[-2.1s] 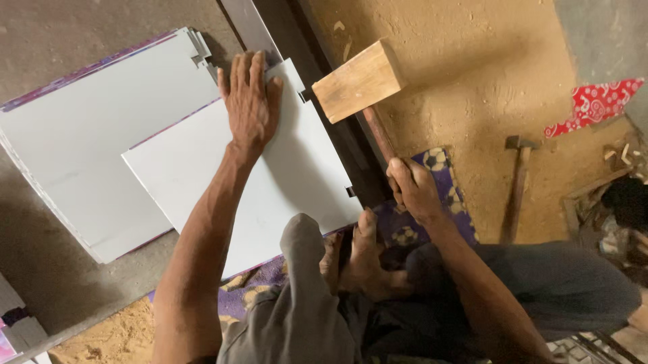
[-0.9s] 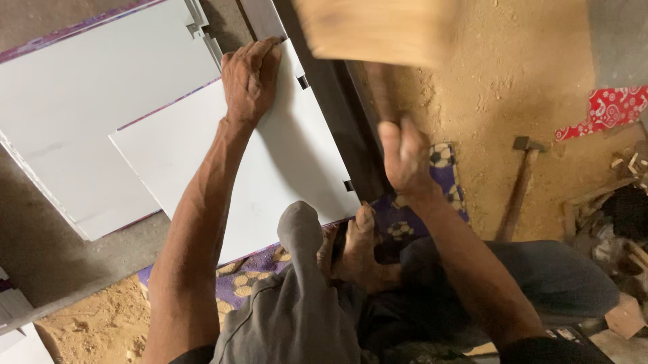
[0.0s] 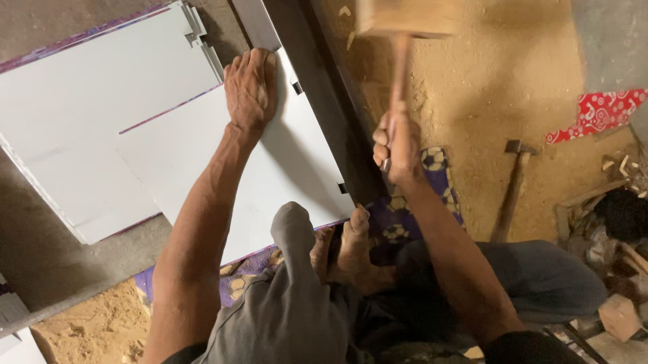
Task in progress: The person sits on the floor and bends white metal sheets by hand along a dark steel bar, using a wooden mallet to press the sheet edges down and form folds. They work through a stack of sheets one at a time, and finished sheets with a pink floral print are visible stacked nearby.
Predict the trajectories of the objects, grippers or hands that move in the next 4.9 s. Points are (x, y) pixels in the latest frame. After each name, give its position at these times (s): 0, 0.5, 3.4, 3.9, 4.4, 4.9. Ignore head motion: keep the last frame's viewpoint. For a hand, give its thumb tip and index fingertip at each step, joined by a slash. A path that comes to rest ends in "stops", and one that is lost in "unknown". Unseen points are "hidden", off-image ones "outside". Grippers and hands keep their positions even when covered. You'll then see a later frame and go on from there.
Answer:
wooden mallet: (405, 20) (366, 52) (393, 97) (349, 98) (360, 119) (362, 117)
white notched metal sheet: (238, 162) (232, 161) (219, 155) (222, 150) (225, 143) (218, 129)
left hand: (273, 52)/(270, 60) (278, 69)/(265, 41) (271, 76)/(260, 54) (279, 93)/(272, 64) (277, 250)/(285, 217) (316, 179)/(324, 141)
right hand: (394, 107)/(379, 130) (387, 150)/(383, 157) (407, 171)/(396, 171) (380, 170)/(378, 194) (356, 198)/(362, 190) (349, 181)/(351, 182)

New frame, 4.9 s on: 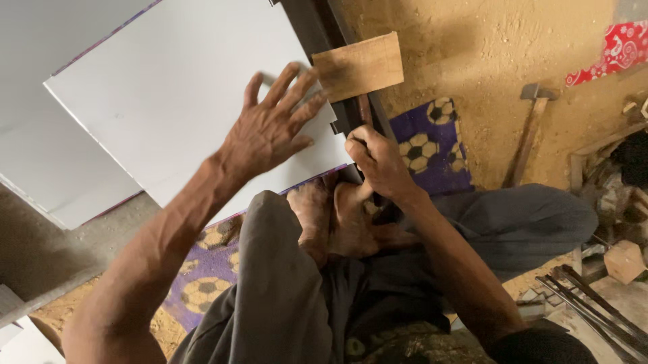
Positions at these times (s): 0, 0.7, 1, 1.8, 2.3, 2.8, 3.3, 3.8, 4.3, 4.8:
wooden mallet: (359, 70) (360, 68) (368, 76) (475, 127) (547, 179) (538, 223) (389, 129) (578, 209) (483, 154) (510, 98)
left hand: (312, 144)/(318, 101) (320, 125)/(328, 88) (317, 122)/(327, 83) (317, 118)/(323, 83) (316, 117)/(323, 84) (316, 118)/(322, 86) (314, 121)/(319, 84) (313, 127)/(314, 78) (311, 130)/(306, 82) (302, 131)/(297, 84)
right hand: (348, 144)/(350, 146) (371, 158)/(376, 158) (404, 159)/(394, 172) (462, 220)/(448, 219) (472, 234)/(468, 228) (447, 216)/(448, 219) (427, 217)/(427, 209) (472, 235)/(462, 216) (451, 215)/(434, 211) (440, 195)/(420, 203)

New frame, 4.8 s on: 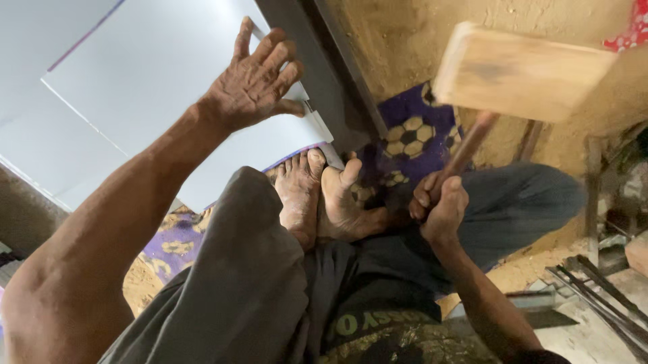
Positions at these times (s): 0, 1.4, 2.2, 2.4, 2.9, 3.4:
wooden mallet: (518, 77) (372, 73) outside outside outside outside
white notched metal sheet: (189, 84) (215, 99) (235, 114) stops
left hand: (300, 116)/(293, 68) (321, 132)/(325, 88) outside stops
right hand: (440, 181)/(421, 189) (396, 172)/(395, 185) (383, 67)/(375, 94) (377, 64)/(369, 91) (385, 67)/(388, 61) (377, 65)/(378, 70)

